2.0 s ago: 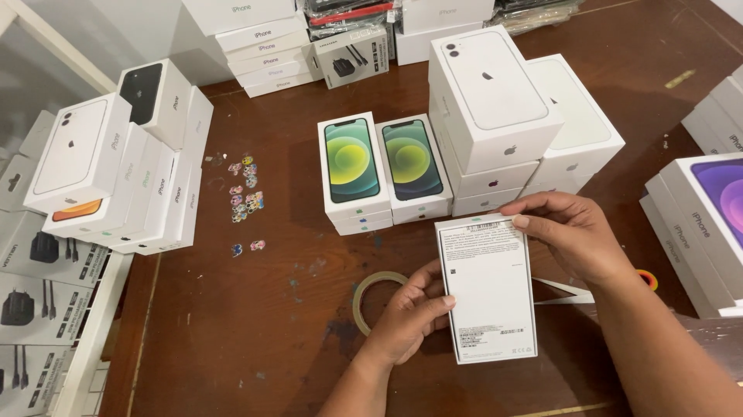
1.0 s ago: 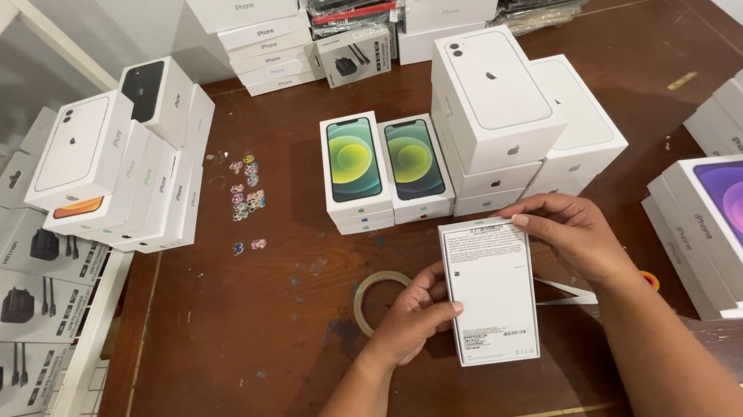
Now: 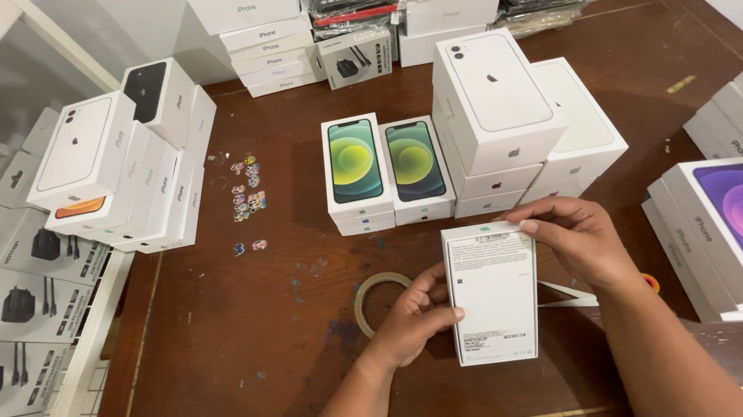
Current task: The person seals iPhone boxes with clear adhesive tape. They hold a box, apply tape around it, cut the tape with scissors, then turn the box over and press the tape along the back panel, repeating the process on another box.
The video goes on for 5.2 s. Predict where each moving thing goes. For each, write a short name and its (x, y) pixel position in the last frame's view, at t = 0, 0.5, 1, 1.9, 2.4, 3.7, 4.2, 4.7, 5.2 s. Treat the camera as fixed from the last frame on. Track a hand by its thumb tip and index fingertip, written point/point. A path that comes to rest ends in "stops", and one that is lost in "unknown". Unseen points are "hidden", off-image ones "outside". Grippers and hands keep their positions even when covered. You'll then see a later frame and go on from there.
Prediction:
white iPhone box with green phone picture: (491, 294) (494, 290) (495, 294) (487, 290) (485, 285) (486, 288) (486, 289) (488, 289) (478, 284)
left hand: (460, 312)/(456, 263) (467, 318)/(462, 263) (464, 322)/(465, 267) (455, 316)/(456, 267) (457, 313)/(457, 261) (457, 318)/(461, 272) (455, 318)/(455, 267) (461, 311)/(457, 261) (447, 304)/(443, 255)
right hand: (522, 225)/(511, 218) (506, 249)/(507, 220) (533, 239)/(515, 223) (505, 262)/(504, 208) (488, 256)/(505, 204) (525, 255)/(507, 213) (525, 252)/(508, 213) (479, 263)/(508, 218) (516, 244)/(513, 212)

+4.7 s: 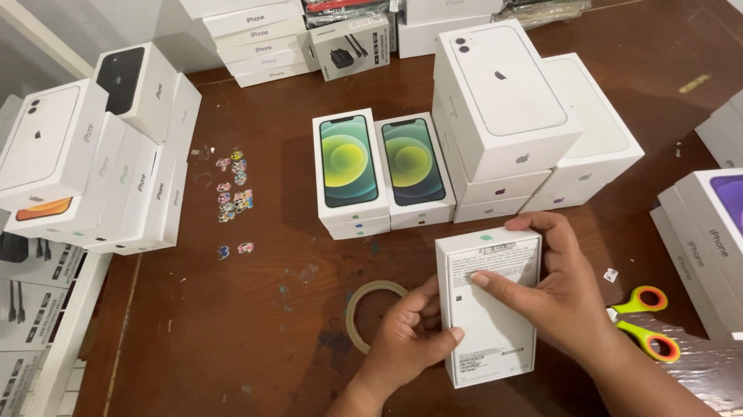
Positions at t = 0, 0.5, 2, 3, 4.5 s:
white iPhone box with green phone picture: (490, 307) (479, 302) (475, 297) (476, 290) (482, 265)
left hand: (461, 330)/(457, 274) (446, 322)/(441, 267) (441, 317)/(438, 266) (452, 317)/(444, 262) (458, 339)/(441, 255)
right hand: (481, 279)/(513, 230) (522, 261)/(520, 225) (522, 281)/(512, 222) (498, 306)/(512, 210) (493, 329)/(529, 186)

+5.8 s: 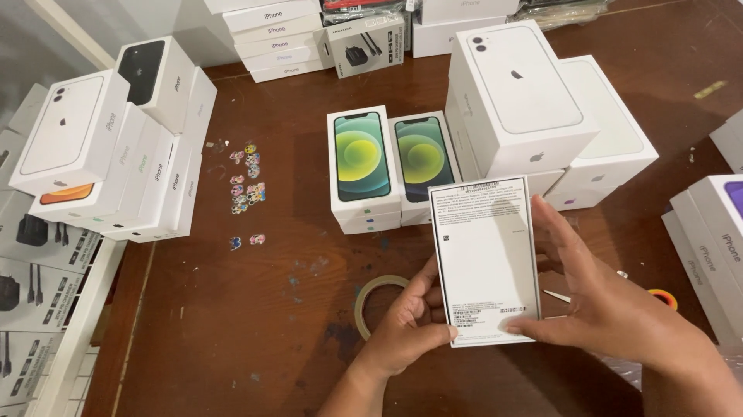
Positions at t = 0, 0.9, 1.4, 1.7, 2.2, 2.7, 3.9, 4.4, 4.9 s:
white iPhone box with green phone picture: (486, 262) (485, 254) (487, 255) (487, 255) (486, 257) (485, 257) (471, 262) (491, 266) (486, 278)
left hand: (455, 329)/(446, 251) (469, 338)/(428, 239) (470, 338)/(430, 240) (465, 330)/(432, 239) (460, 331)/(432, 241) (458, 331)/(432, 239) (458, 310)/(431, 242) (456, 304)/(441, 245) (442, 303)/(464, 271)
right hand: (516, 332)/(539, 195) (494, 332)/(524, 201) (512, 312)/(547, 184) (512, 304)/(541, 186) (525, 279)/(541, 187) (520, 325)/(533, 197) (519, 288)/(539, 190) (526, 277)/(554, 180) (522, 266)/(532, 185)

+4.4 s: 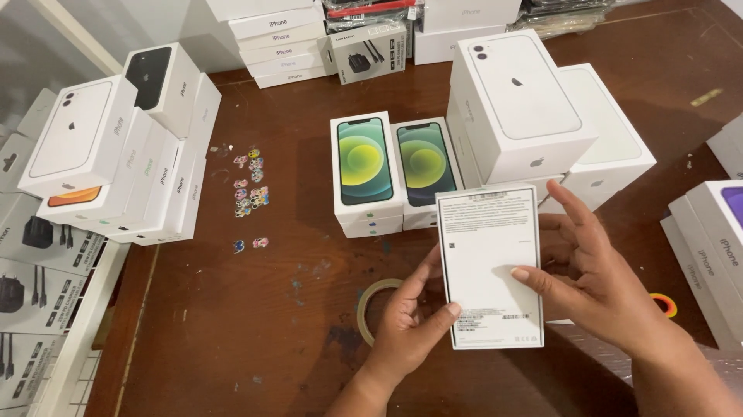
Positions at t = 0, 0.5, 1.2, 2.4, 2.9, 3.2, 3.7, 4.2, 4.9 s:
white iPhone box with green phone picture: (491, 268) (487, 280) (493, 274) (493, 273) (501, 280) (499, 279) (486, 269) (486, 270) (478, 270)
left hand: (457, 306)/(442, 247) (442, 305)/(464, 274) (464, 307)/(428, 245) (462, 307)/(464, 269) (467, 312)/(467, 276) (458, 306)/(458, 265) (451, 297)/(449, 256) (452, 300)/(451, 260) (435, 301)/(441, 256)
right hand: (526, 279)/(553, 183) (521, 267)/(531, 188) (500, 293)/(492, 226) (525, 274)/(519, 210) (531, 250)/(531, 200) (540, 238)/(536, 189) (516, 333)/(524, 200) (532, 326)/(526, 199) (505, 270)/(490, 216)

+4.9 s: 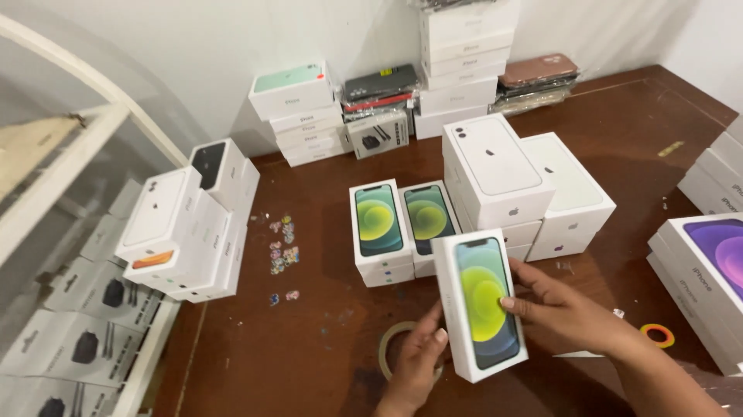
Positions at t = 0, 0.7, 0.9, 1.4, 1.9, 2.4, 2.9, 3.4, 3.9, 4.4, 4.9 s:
white iPhone box with green phone picture: (481, 303) (493, 329) (503, 335) stops
roll of clear adhesive tape: (410, 353) (410, 353) (410, 353) (413, 354) (459, 371) (488, 368) (468, 358) (482, 380) (461, 384) (459, 393) (436, 378)
left hand: (445, 331)/(449, 295) (458, 333)/(428, 284) (448, 329)/(418, 287) (442, 385)/(388, 310) (475, 412)/(434, 336) (439, 391)/(460, 358) (496, 401)/(480, 399) outside/(465, 347) (467, 364)/(450, 302) (470, 366)/(489, 332) (429, 335)/(422, 301)
right hand: (504, 302)/(488, 258) (494, 298)/(485, 273) (508, 303)/(500, 280) (499, 307)/(509, 281) (490, 337)/(485, 341) (500, 362)/(487, 351) (502, 365)/(486, 320) (487, 349)/(478, 342) (498, 331)/(494, 328) (503, 321)/(499, 317) (645, 353)/(641, 324)

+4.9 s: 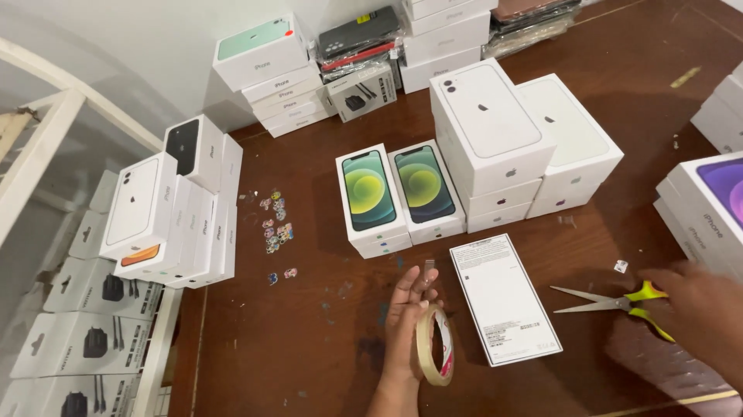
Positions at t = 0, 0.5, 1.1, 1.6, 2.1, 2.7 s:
scissors with yellow and orange handles: (627, 303) (630, 296) (523, 301) (529, 297) (517, 299) (606, 267)
left hand: (426, 304)/(418, 271) (427, 304)/(419, 269) (436, 306)/(424, 267) (436, 303)/(424, 264) (440, 306)/(429, 261) (454, 316)/(448, 276)
right hand: (643, 303)/(641, 273) (659, 329)/(686, 312) (560, 335)/(574, 310) (564, 327)/(576, 305) (552, 326)/(561, 313) (621, 295)/(648, 274)

